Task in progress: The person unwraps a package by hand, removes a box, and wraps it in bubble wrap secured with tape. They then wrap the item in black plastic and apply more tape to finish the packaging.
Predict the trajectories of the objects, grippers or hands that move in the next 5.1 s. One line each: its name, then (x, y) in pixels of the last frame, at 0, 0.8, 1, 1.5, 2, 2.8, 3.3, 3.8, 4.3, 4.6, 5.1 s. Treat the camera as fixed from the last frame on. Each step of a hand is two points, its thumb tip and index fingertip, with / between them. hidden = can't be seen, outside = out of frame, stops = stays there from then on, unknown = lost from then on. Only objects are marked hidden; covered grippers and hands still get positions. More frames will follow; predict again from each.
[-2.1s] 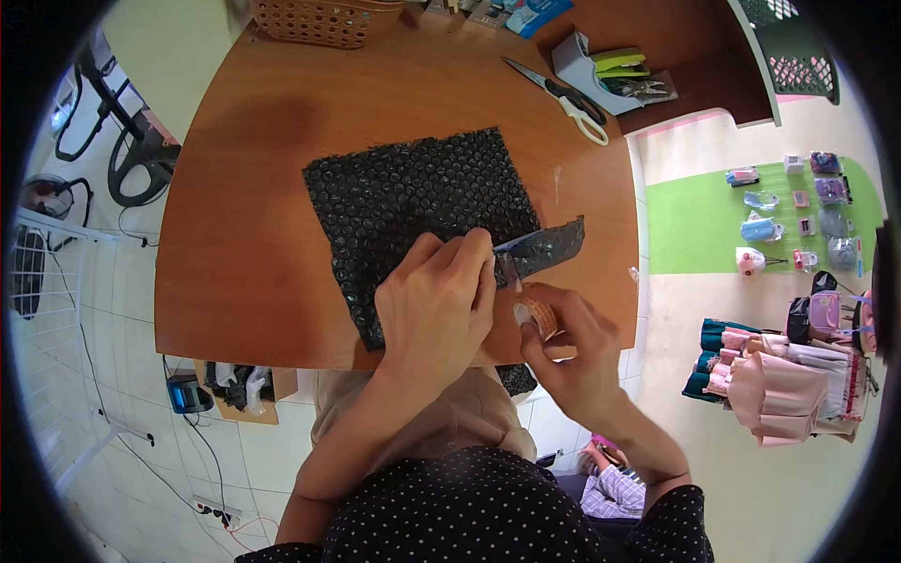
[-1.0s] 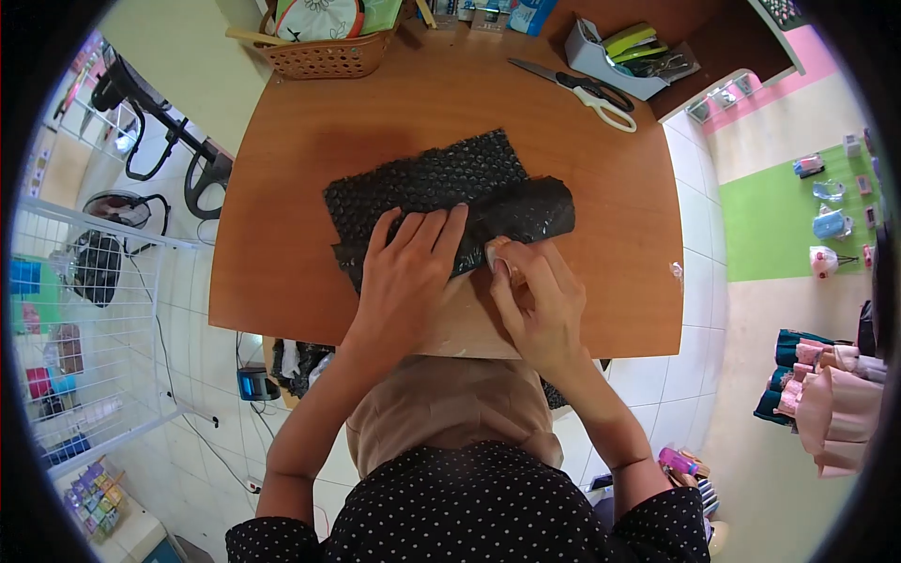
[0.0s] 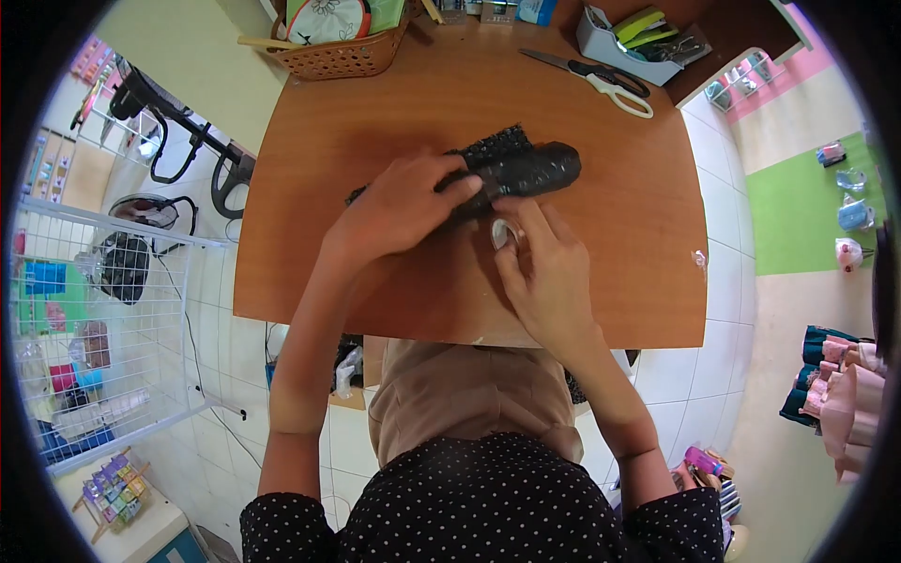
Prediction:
black wrapped package: (481, 183) (462, 163) (462, 158) (459, 141) (459, 131) (500, 249) (503, 296) (498, 277) (505, 265) (525, 329) (485, 274)
small tape roll: (504, 234) (488, 212) (485, 208) (488, 202) (490, 188) (485, 203) (482, 212) (548, 338) (536, 330) (509, 271) (517, 245)
left hand: (473, 187)/(457, 181) (445, 153)/(438, 127) (458, 186)/(455, 135) (457, 161)/(447, 120) (448, 152)/(441, 118) (482, 292)/(508, 210) (492, 325)/(517, 285) (489, 309)/(488, 264) (503, 307)/(484, 233) (509, 366)/(522, 293) (490, 297)/(478, 248)
right hand: (504, 245)/(500, 206) (486, 224)/(484, 198) (481, 216)/(478, 193) (489, 204)/(491, 185) (483, 196)/(490, 183) (508, 194)/(485, 201) (473, 238)/(491, 233) (550, 351)/(548, 348) (535, 326)/(535, 332) (561, 275)/(546, 259) (523, 280)/(519, 256)

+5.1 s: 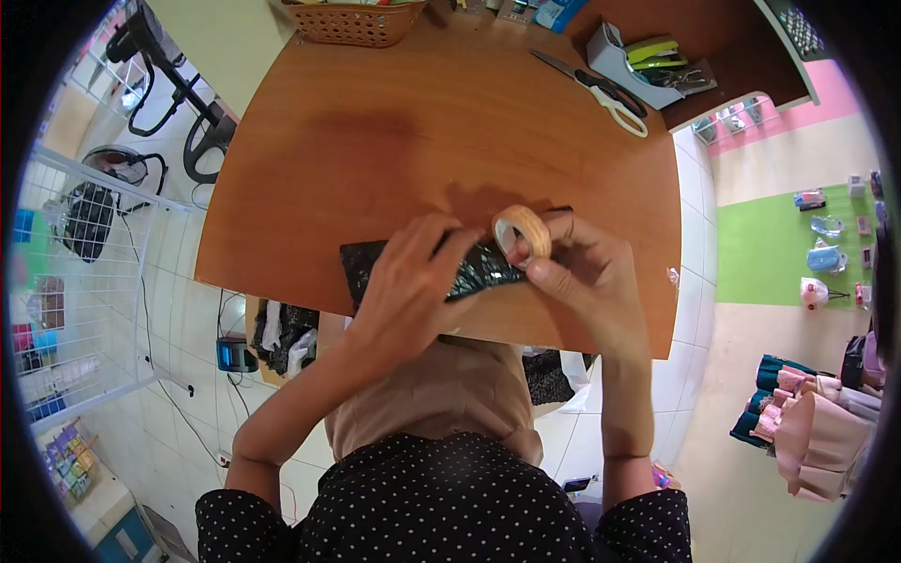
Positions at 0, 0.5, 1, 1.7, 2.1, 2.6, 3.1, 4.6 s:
black wrapped package: (472, 263) (467, 238) (441, 236) stops
small tape roll: (521, 235) (502, 277) (479, 278) (458, 303) (462, 302) (461, 304) (445, 295) (441, 288)
black and white scissors: (593, 86) (593, 86) (593, 86) (593, 86) (593, 86) (596, 96) (611, 327) (597, 185)
left hand: (476, 287)/(472, 235) (458, 271)/(452, 221) (486, 314)/(470, 288) (458, 323)/(446, 314) (466, 321)/(461, 315) (471, 309)/(462, 292) (464, 291)/(464, 291) (474, 289)/(451, 260)
right hand: (524, 271)/(520, 246) (498, 301)/(498, 286) (496, 322)/(498, 286) (501, 187)/(493, 143) (622, 18)/(625, 14) (622, 128)/(630, 123) (628, 383)/(623, 348) (466, 271)/(471, 250)

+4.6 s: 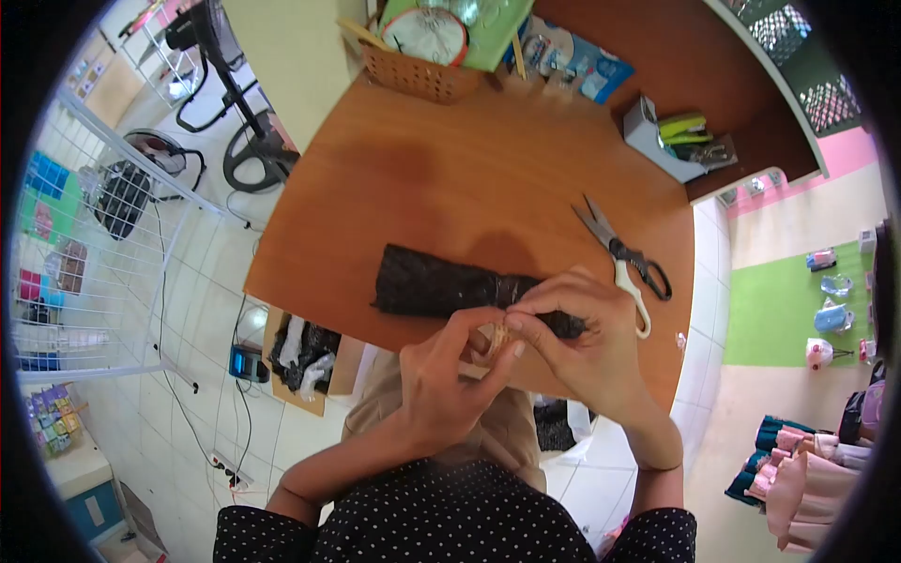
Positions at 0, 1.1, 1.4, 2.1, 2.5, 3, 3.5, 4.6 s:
black wrapped package: (472, 289) (472, 289) (472, 289) (457, 256) (530, 265) (506, 274) (508, 266) (504, 251)
small tape roll: (491, 341) (546, 3) outside stops
left hand: (515, 344)/(499, 318) outside outside (488, 294)/(473, 234) (521, 298)/(564, 271) (480, 364)/(502, 355) (488, 345)/(497, 335) (509, 326)/(517, 320)
right hand: (512, 329)/(518, 312) outside unknown

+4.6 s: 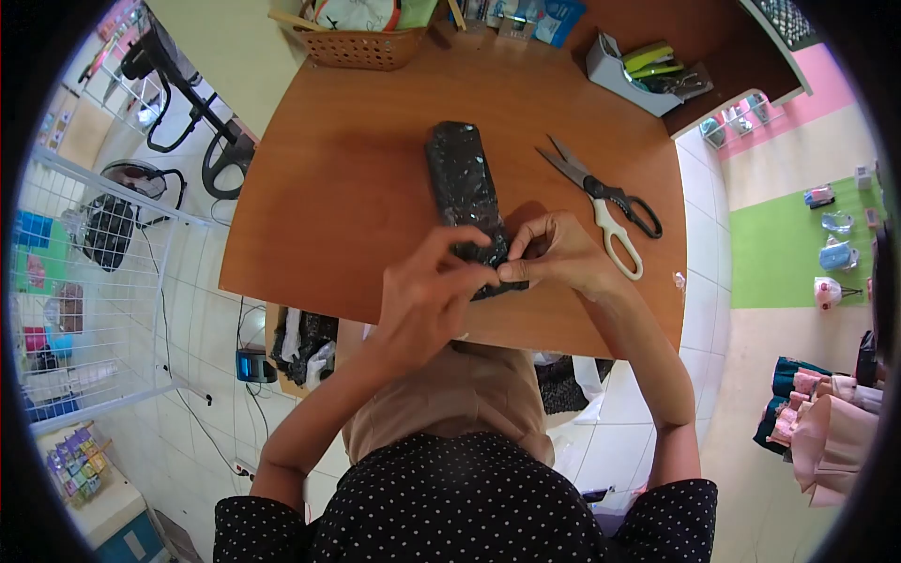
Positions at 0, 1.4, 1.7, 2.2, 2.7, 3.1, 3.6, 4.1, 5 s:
black wrapped package: (469, 204) (473, 194) (472, 193) (460, 170) (448, 163) (443, 164) (449, 165) (465, 165) (470, 172)
large clear tape roll: hidden outside outside hidden (602, 278) (561, 281) (517, 296) (575, 326) (568, 334)
left hand: (478, 279)/(485, 271) (492, 290)/(501, 277) (494, 284)/(503, 273) (506, 256)/(506, 243) (498, 240)/(502, 228) (509, 239)/(501, 232) (503, 222)/(496, 222) (505, 238)/(502, 243) (509, 259)/(504, 251)
right hand: (499, 271)/(510, 264) outside unknown

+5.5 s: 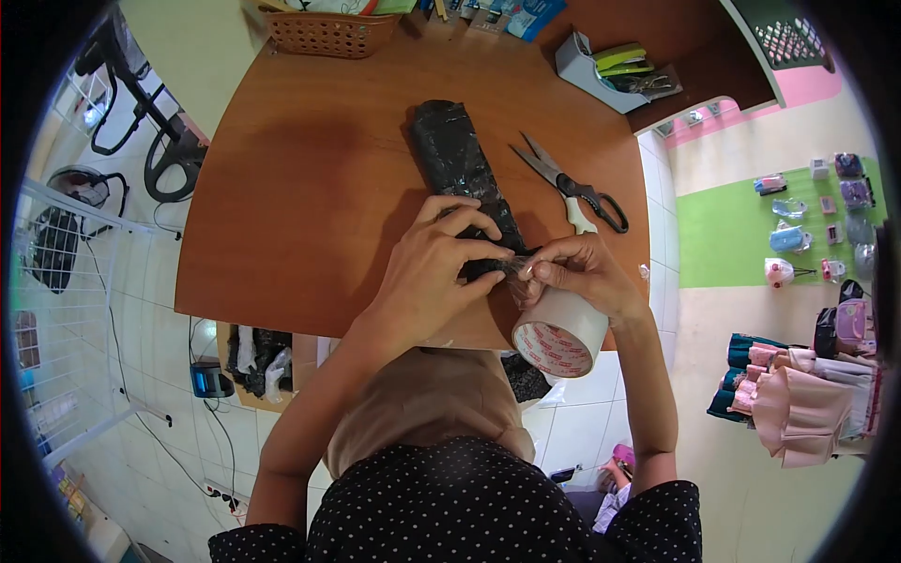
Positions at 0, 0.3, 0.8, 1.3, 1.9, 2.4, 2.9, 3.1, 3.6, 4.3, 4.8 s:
black wrapped package: (462, 180) (462, 178) (450, 177) (445, 175) (452, 177) (456, 181) (455, 175) (456, 173) (457, 168) (512, 163) (512, 160)
large clear tape roll: (560, 332) (568, 334) (552, 324) (555, 313) (557, 324) (568, 300) (569, 314) (566, 300) (582, 294) (574, 277) (572, 271)
left hand: (489, 278)/(500, 257) (493, 259)/(491, 248) (495, 247)/(493, 244) (495, 249)/(500, 217) (491, 265)/(506, 242) (492, 277)/(502, 246) (466, 269)/(494, 242) (473, 268)/(499, 241) (481, 247)/(517, 242) (540, 196)/(564, 162) (554, 98)/(542, 84)
right hand: (536, 273)/(525, 277) (559, 265)/(546, 277) (544, 242)/(533, 253) (523, 237)/(517, 246) (521, 275)/(521, 266) (550, 297)/(551, 255) (558, 322)/(560, 271) (563, 291)/(546, 240) (575, 290)/(574, 248) (603, 260)/(597, 238) (576, 267)/(591, 214)

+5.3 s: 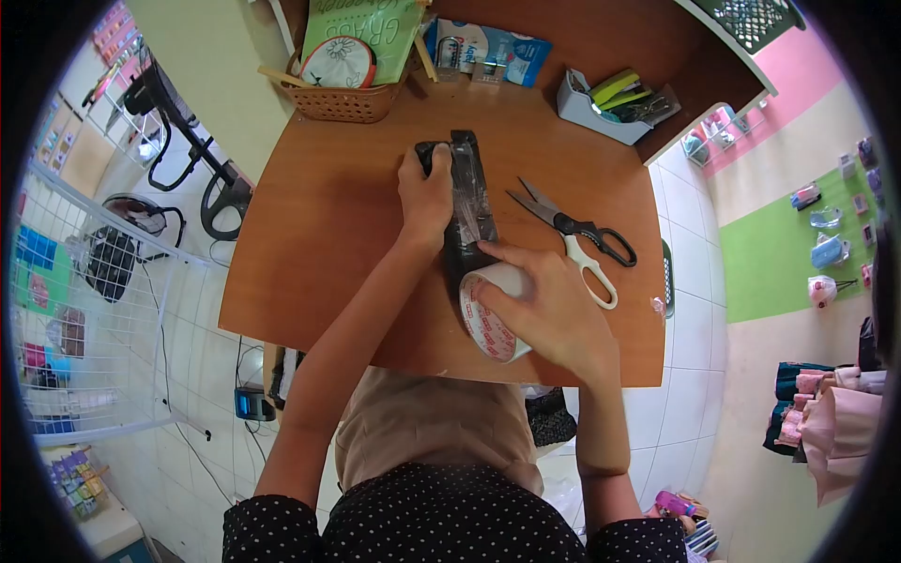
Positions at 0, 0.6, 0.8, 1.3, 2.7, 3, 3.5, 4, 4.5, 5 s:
black wrapped package: (467, 208) (463, 234) (463, 240) (462, 238) (457, 252) (461, 281) (477, 296) (481, 284) (470, 251) (403, 232)
large clear tape roll: (500, 311) (515, 304) (536, 301) (493, 318) (504, 366) (518, 371) (550, 388) (574, 369) (510, 325) (442, 214)
left hand: (439, 146)/(444, 157) (444, 163)/(447, 178) (448, 166)/(451, 176) (448, 166)/(441, 171) (439, 255)/(494, 213) (440, 299)/(510, 267) (471, 337)/(521, 298) (478, 297)/(527, 284) (481, 283)/(480, 202) (363, 162)/(399, 148)
right hand: (483, 287)/(494, 250) (496, 279)/(504, 253) (514, 273)/(514, 255) (455, 306)/(475, 284) (492, 361)/(497, 322) (507, 366)/(509, 327) (547, 394)/(540, 353) (569, 390)/(565, 343) (543, 336)/(518, 279) (445, 219)/(460, 159)

